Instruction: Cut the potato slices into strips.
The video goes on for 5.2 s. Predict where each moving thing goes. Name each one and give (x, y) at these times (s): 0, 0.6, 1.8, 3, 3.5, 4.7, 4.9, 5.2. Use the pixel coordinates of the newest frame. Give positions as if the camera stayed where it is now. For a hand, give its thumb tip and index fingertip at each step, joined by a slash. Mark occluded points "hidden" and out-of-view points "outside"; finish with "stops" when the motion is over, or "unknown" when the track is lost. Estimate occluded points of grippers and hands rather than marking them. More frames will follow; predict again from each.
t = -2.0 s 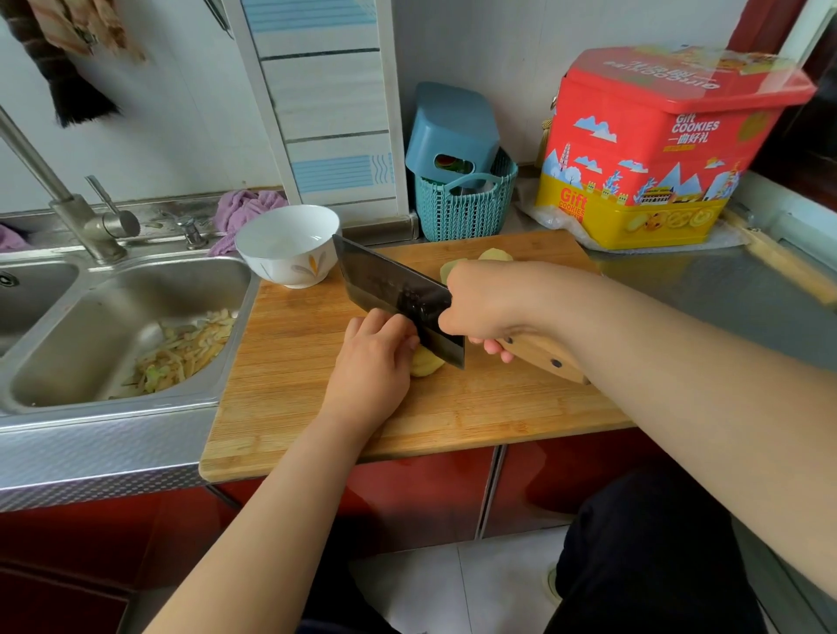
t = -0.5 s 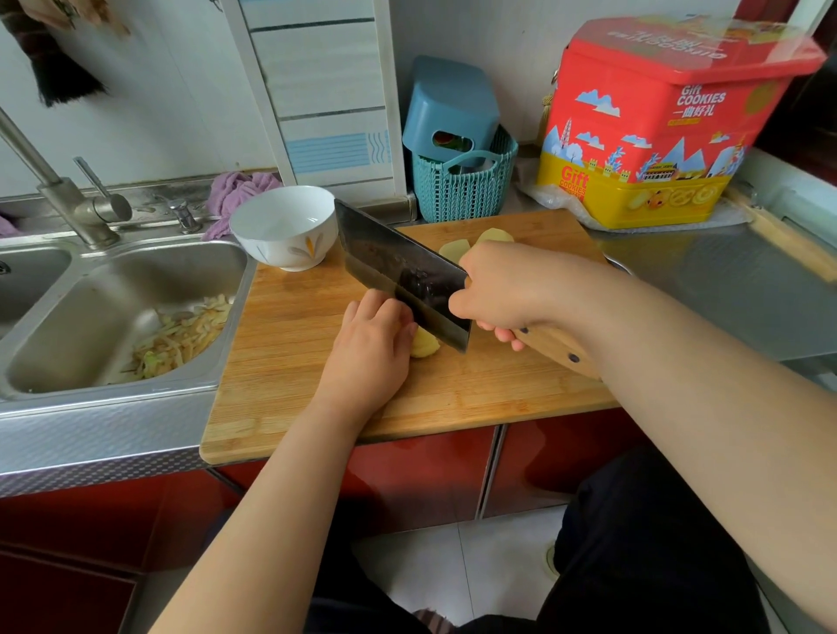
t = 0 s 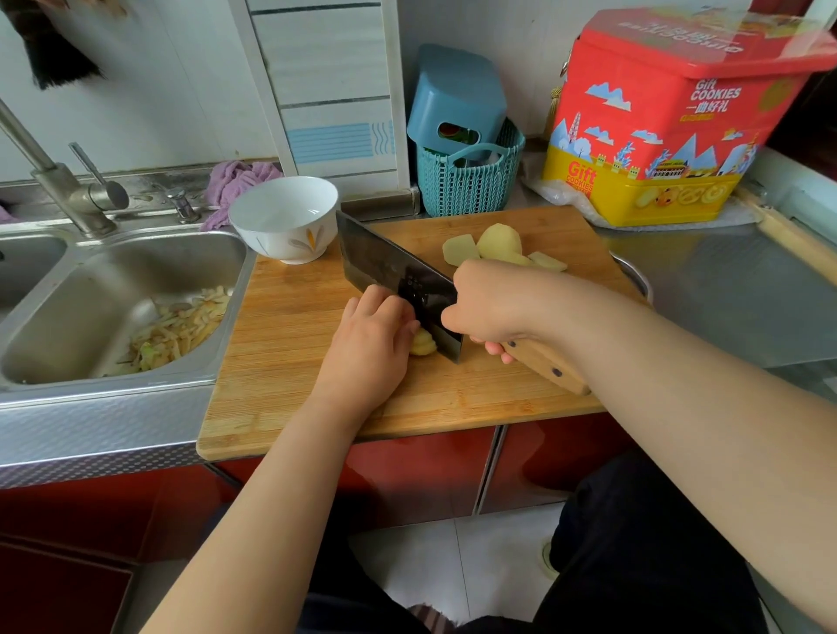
cleaver with wooden handle: (416, 288) (432, 281) (415, 290) (421, 282) (412, 296) (427, 303) (422, 299) (432, 300)
bunch of narrow potato slices: hidden hidden hidden hidden (430, 272) (438, 270) (426, 277) (445, 290)
left hand: (411, 322)/(407, 318) (404, 323)/(403, 322) (405, 323)/(403, 321) (399, 325)/(402, 325) (399, 327)/(404, 326) (418, 235)/(422, 221) (392, 200)/(398, 192) (418, 237)/(419, 220)
right hand: (451, 309)/(469, 322) (471, 310)/(478, 317) (451, 309)/(469, 323) (457, 296)/(483, 316) (447, 315)/(465, 326) (446, 313)/(471, 328) (442, 318)/(464, 330) (448, 322)/(477, 308)

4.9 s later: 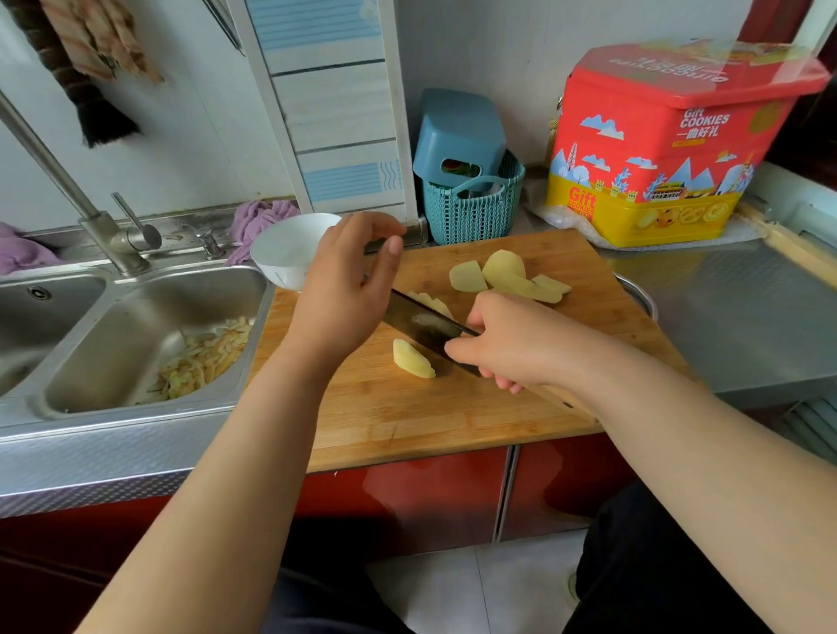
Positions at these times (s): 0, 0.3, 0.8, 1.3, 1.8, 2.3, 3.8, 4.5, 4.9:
cleaver with wooden handle: (426, 325) (436, 326) (444, 328) (467, 343) (448, 363) (434, 362) (437, 333) (435, 305) (419, 308)
bunch of narrow potato slices: (429, 305) (445, 317) (454, 322) (462, 329) (455, 341) (448, 325) (439, 304) stops
left hand: (395, 236)/(401, 229) (421, 268)/(421, 253) (468, 362)/(448, 284) (464, 354)/(471, 283) (442, 350)/(473, 328) (434, 342)/(439, 319) (381, 196)/(388, 200) (406, 352)/(404, 352) (407, 353)/(406, 349)
right hand: (446, 342)/(467, 353) (451, 346)/(479, 332) (461, 371)/(483, 347) (460, 375)/(484, 348) (448, 380)/(468, 357) (444, 382)/(466, 361) (463, 359)/(462, 342) (464, 335)/(469, 296) (454, 334)/(468, 333)

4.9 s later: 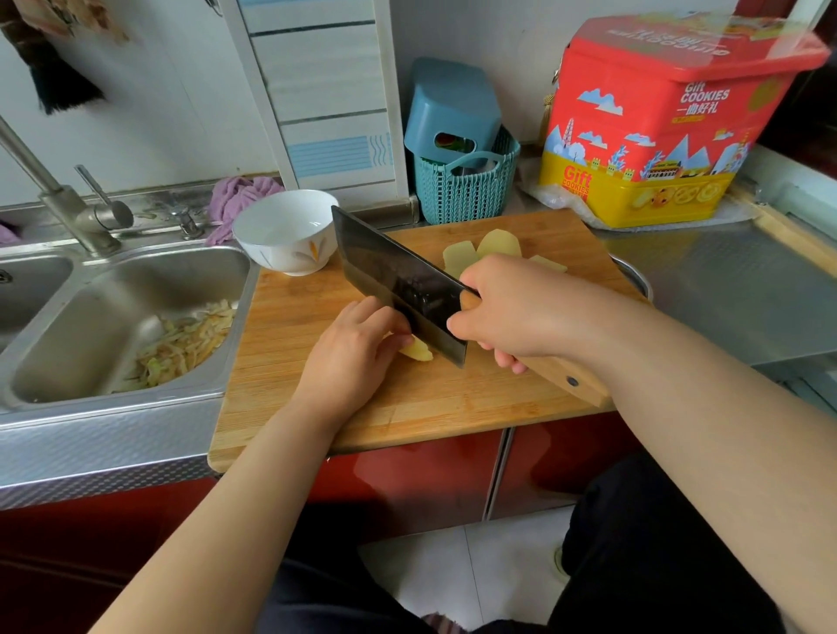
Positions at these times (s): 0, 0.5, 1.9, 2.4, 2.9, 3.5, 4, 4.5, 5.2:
cleaver with wooden handle: (418, 288) (413, 292) (409, 290) (399, 301) (417, 292) (411, 283) (407, 291) (399, 295) (407, 298)
right hand: (455, 314)/(471, 314) (455, 316)/(472, 329) (444, 316)/(459, 329) (431, 331)/(450, 344) (455, 320)/(469, 322) (448, 313)/(461, 322) (441, 322)/(452, 322) (434, 320)/(449, 322) (445, 327)/(456, 333)

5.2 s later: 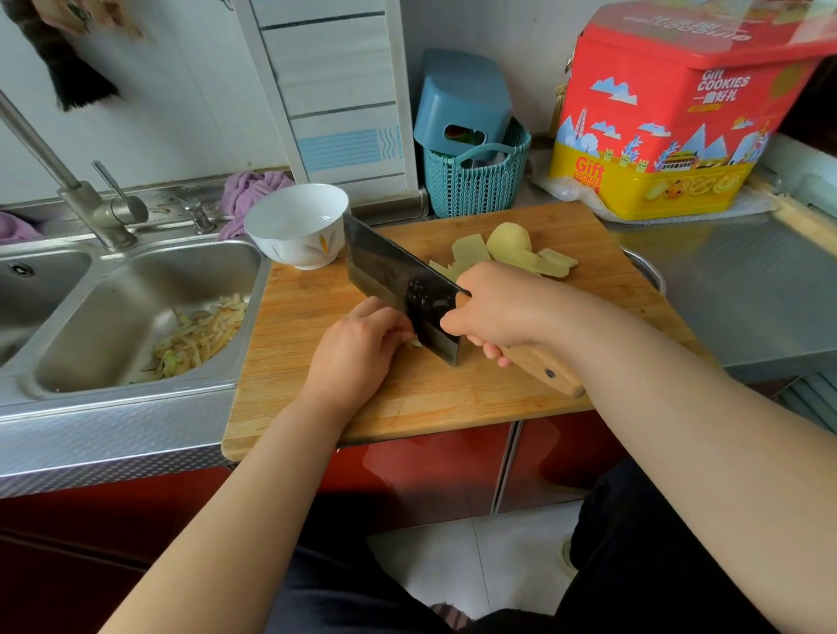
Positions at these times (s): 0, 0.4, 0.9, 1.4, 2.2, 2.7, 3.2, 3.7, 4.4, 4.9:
cleaver with wooden handle: (416, 292) (414, 287) (412, 337) (399, 357) (535, 233) (549, 224) (514, 242) (494, 269) (482, 272) (480, 275)
bunch of narrow potato slices: (445, 272) (445, 272) (445, 272) (445, 293) (443, 308) (437, 315) (431, 325) (423, 332) stops
left hand: (404, 330)/(406, 331) (344, 240)/(353, 221) (386, 315)/(407, 327) (400, 313)/(423, 319) (463, 254)/(466, 255) (477, 274)/(480, 268) (459, 281)/(448, 276) (402, 396)/(432, 289) (381, 373)/(400, 360) (401, 382)/(401, 354)
right hand: (453, 320)/(464, 327) (428, 313)/(452, 328) (426, 365)/(429, 333) (416, 381)/(416, 352) (554, 247)/(557, 238) (572, 235)/(575, 229) (539, 257)/(540, 251) (519, 276)/(516, 275) (505, 277)/(506, 275) (504, 279)/(504, 278)

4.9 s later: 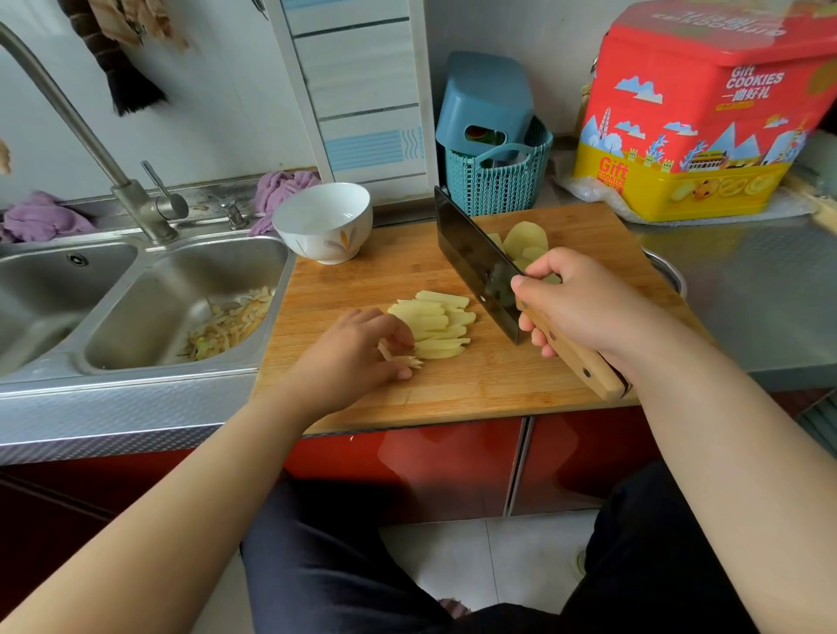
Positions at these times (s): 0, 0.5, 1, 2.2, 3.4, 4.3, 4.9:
cleaver with wooden handle: (489, 271) (493, 276) (489, 274) (479, 273) (473, 274) (462, 278) (471, 281)
bunch of narrow potato slices: (429, 325) (428, 326) (431, 329) (444, 319) (441, 318) (429, 327) (446, 319)
left hand: (410, 372)/(411, 345) (388, 373)/(394, 342) (415, 371)/(419, 338) (454, 338)/(447, 283) (466, 326)/(429, 289) (363, 260)/(390, 259) (462, 340)/(432, 274)
right hand: (512, 275)/(513, 274) (516, 275)/(518, 273) (511, 276)/(513, 276) (503, 269)/(500, 264) (494, 266)/(493, 267) (488, 277)/(485, 301) (498, 276)/(493, 298)

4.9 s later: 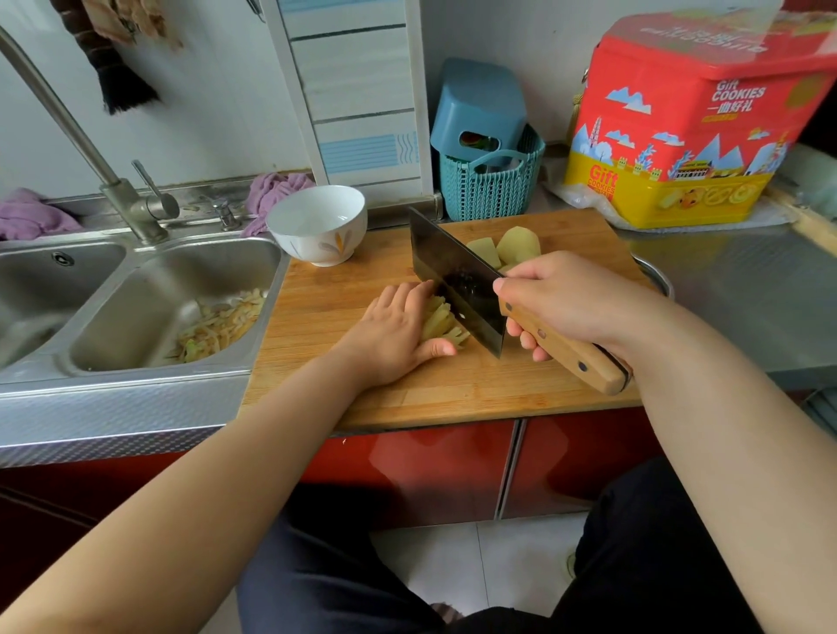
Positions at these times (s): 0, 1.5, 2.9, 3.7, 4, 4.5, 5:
cleaver with wooden handle: (467, 284) (456, 261) (451, 269) (441, 286) (450, 275) (435, 282) (429, 294)
bunch of narrow potato slices: (441, 322) (445, 325) (445, 329) (442, 334) (440, 334) (439, 340) (439, 345)
left hand: (457, 342)/(427, 277) (449, 337)/(433, 324) (447, 338)/(434, 326) (444, 335)/(431, 328) (436, 337)/(429, 324) (428, 339)/(429, 331) (429, 340)/(426, 332)
right hand: (493, 279)/(488, 301) (493, 286)/(496, 293) (488, 287)/(504, 302) (476, 306)/(486, 319) (486, 295)/(500, 310) (470, 295)/(486, 308) (461, 311)/(470, 322)

